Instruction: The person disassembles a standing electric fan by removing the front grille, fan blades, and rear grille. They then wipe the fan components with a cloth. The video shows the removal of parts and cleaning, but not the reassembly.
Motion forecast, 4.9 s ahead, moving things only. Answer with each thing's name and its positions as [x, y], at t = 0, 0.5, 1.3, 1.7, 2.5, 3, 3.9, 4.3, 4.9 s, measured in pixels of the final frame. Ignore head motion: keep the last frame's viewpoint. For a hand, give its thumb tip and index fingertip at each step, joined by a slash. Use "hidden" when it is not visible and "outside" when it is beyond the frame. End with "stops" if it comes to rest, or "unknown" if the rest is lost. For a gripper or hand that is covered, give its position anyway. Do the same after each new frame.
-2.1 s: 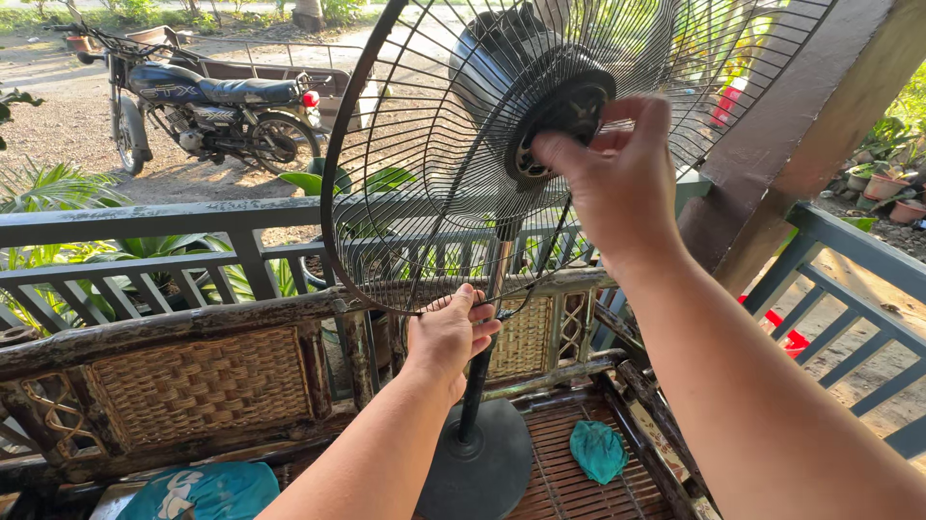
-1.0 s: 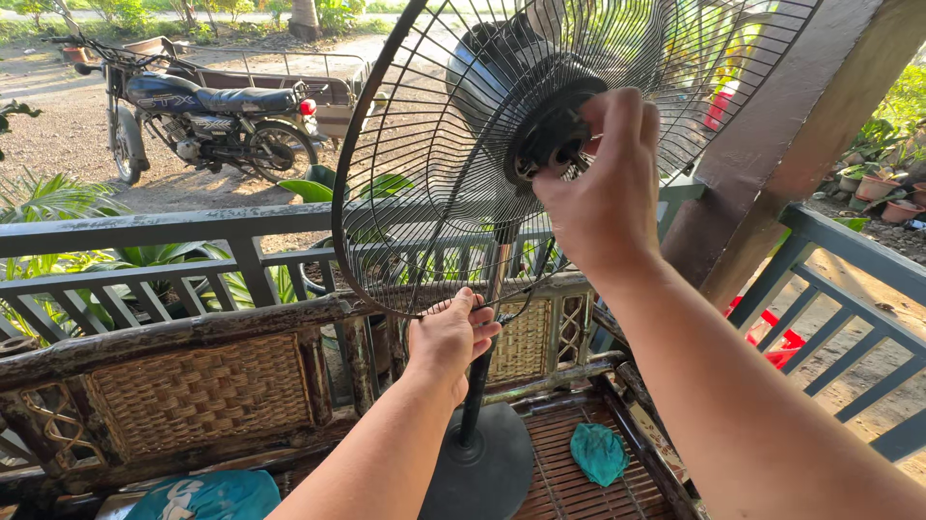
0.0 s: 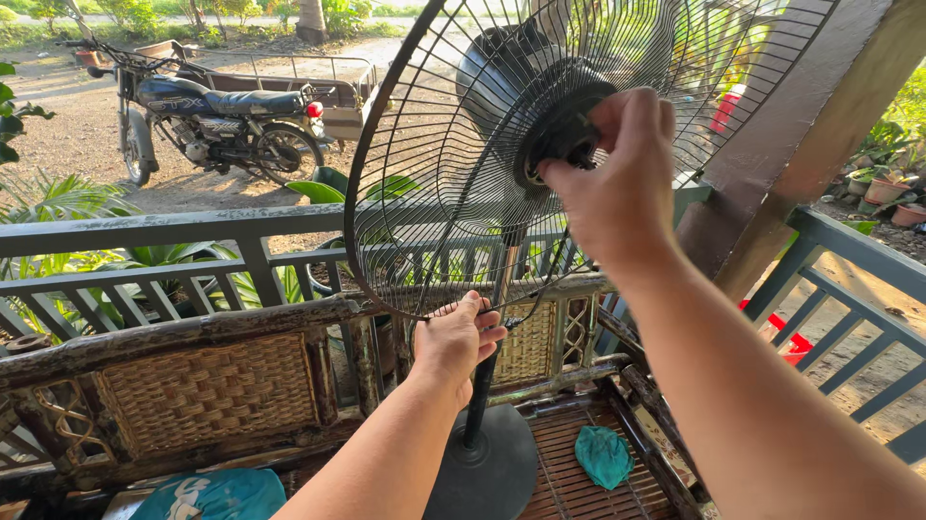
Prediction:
right hand: [545, 154]/[603, 115] [543, 161]/[600, 115] [548, 160]/[598, 139] [554, 150]/[600, 138] [551, 156]/[600, 147] [564, 138]/[597, 143] [550, 147]/[607, 124] [533, 166]/[604, 127] [561, 148]/[602, 143]

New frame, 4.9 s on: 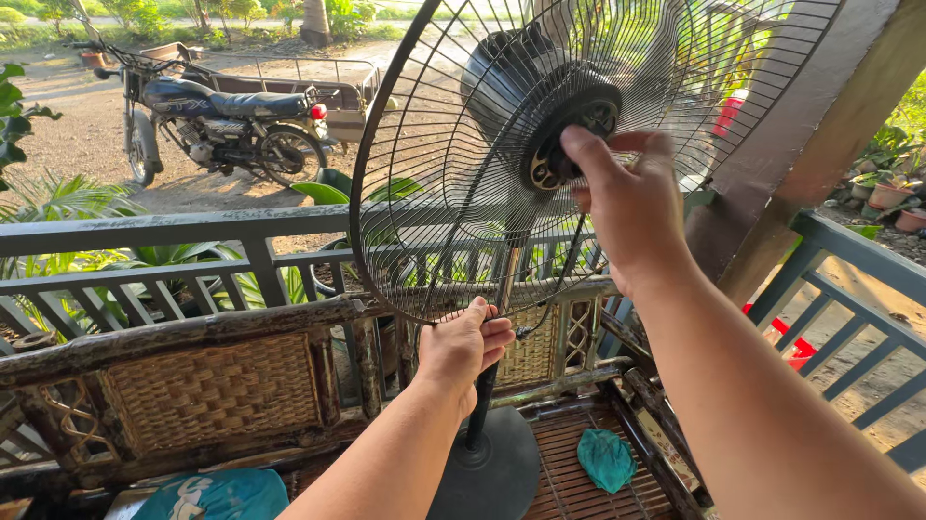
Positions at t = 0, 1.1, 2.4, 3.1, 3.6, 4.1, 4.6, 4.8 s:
black plastic locking nut: [579, 149] [587, 145] [581, 150] [582, 150] [576, 153] [585, 154] [581, 182] [606, 197]
left hand: [480, 302]/[495, 315] [480, 298]/[495, 312] [478, 300]/[495, 311] [477, 297]/[488, 296] stops
right hand: [568, 148]/[609, 144] [578, 128]/[612, 131] [545, 175]/[614, 121] [558, 167]/[610, 138] [553, 172]/[610, 141] [559, 153]/[607, 131] [582, 144]/[594, 156] [604, 151]/[619, 157]

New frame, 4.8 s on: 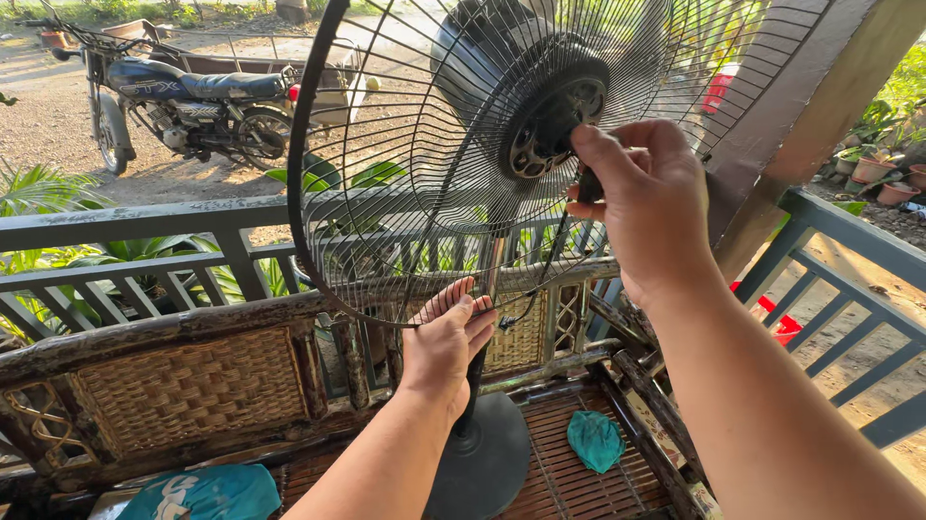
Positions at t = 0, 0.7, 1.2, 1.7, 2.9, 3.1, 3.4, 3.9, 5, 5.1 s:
black plastic locking nut: [592, 182] [642, 200] [607, 253] [544, 317] outside outside outside outside stops
black wire rear fan grille: [547, 121] [541, 125] [529, 126] [523, 164] stops
left hand: [465, 297]/[471, 286] [465, 309]/[470, 294] [457, 309]/[462, 304] [490, 337]/[500, 342] outside unknown
right hand: [587, 133]/[605, 138] [678, 147]/[651, 170] [621, 208]/[609, 237] [564, 278]/[550, 312] outside outside outside outside [104, 504]/[125, 453] [126, 503]/[142, 459]

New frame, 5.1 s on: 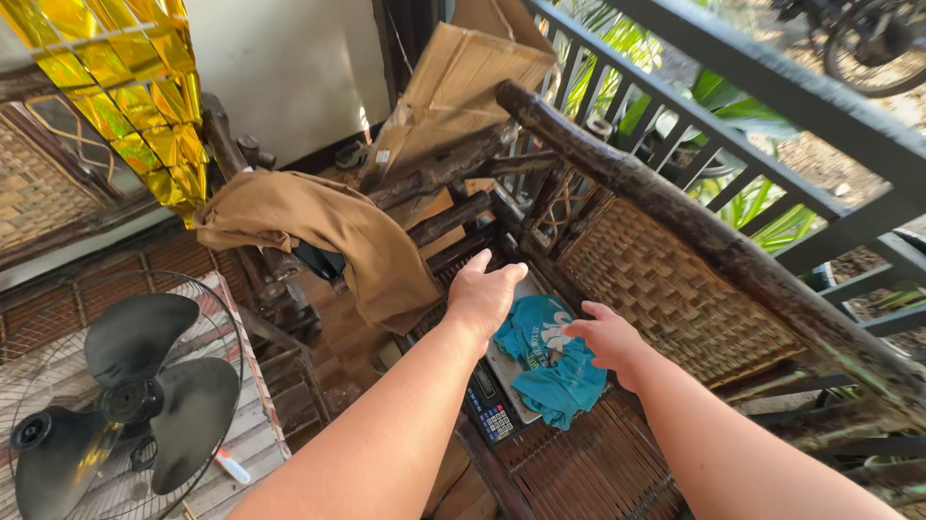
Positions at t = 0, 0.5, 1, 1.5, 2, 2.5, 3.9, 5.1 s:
teal cloth with white print: [551, 358] [551, 358] [559, 323] [585, 326] [685, 420] outside outside hidden
left hand: [520, 268]/[486, 253] [492, 285]/[461, 272] [487, 310]/[462, 300] [551, 302]/[557, 329] [682, 365]/[673, 398] [919, 457]/outside outside unknown
right hand: [565, 330]/[586, 303] [549, 363]/[562, 339] [550, 366]/[563, 354] [619, 287]/[599, 285] [825, 412]/[821, 405] outside unknown

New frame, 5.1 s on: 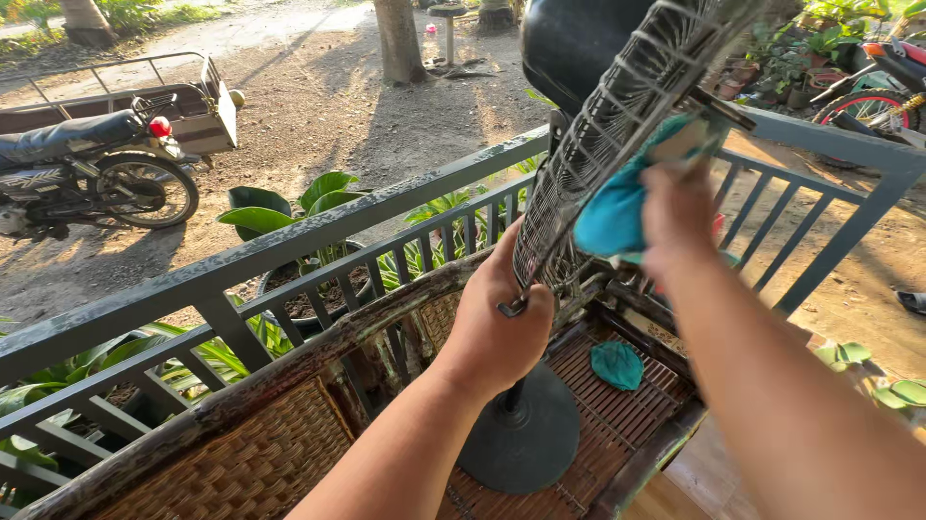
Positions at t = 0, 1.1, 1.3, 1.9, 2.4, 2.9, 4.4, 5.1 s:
black wire rear fan grille: [637, 116] [608, 85] [643, 101] [618, 90] [626, 80] [644, 91] [595, 73] [600, 85]
teal cloth with white print: [629, 202] [591, 235] [642, 212] [630, 159] [644, 107] [564, 293] [583, 250] [727, 49]
left hand: [534, 295]/[528, 220] [542, 267]/[546, 205] [554, 275]/[550, 202] [525, 273]/[521, 201] [530, 267]/[517, 184] [531, 271]/[522, 178] [550, 263]/[553, 241] [536, 268]/[527, 250]
right hand: [652, 170]/[669, 151] [603, 135]/[609, 145] [731, 20]/outside [712, 6]/outside outside [605, 219]/[610, 204] [545, 228]/[551, 202] [776, 3]/outside

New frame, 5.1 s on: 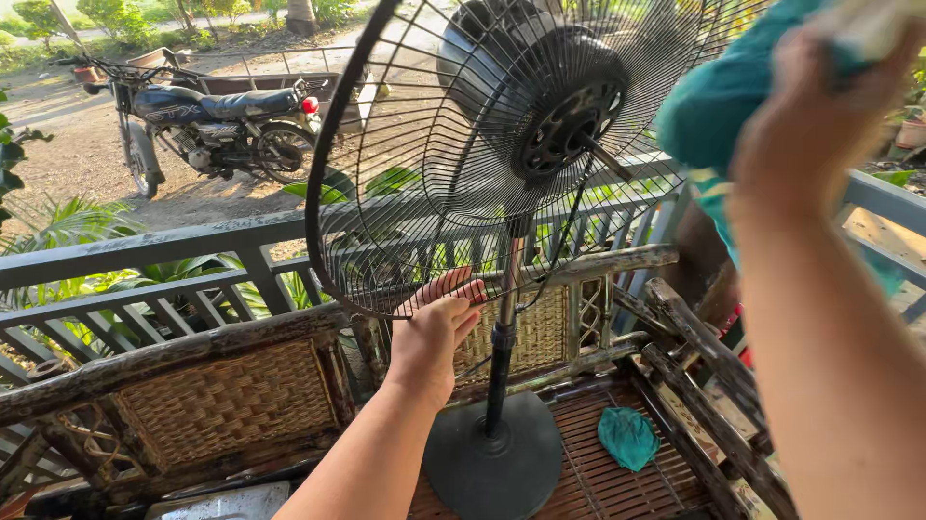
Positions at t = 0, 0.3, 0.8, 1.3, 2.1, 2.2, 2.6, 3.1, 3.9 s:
black wire rear fan grille: [557, 127] [545, 115] [552, 122] [559, 132] [559, 132] [559, 132] [580, 112] [579, 86] [602, 78]
teal cloth with white print: [738, 108] [612, 264] [479, 322] [454, 414] [601, 184] [606, 159] [380, 372] [614, 173] [515, 175]
left hand: [459, 295]/[466, 276] [471, 305]/[478, 285] [429, 300]/[440, 299] [416, 344]/[456, 366] [299, 284]/[334, 141] [289, 216]/[334, 61] [326, 75]/outside [422, 103]/[398, 68] [399, 88]/[391, 82]
right hand: [803, 61]/[865, 25] [562, 226]/[587, 192] [500, 253]/[497, 223] [444, 345]/[443, 329] [812, 7]/outside outside [382, 249]/[394, 182] outside [514, 54]/outside

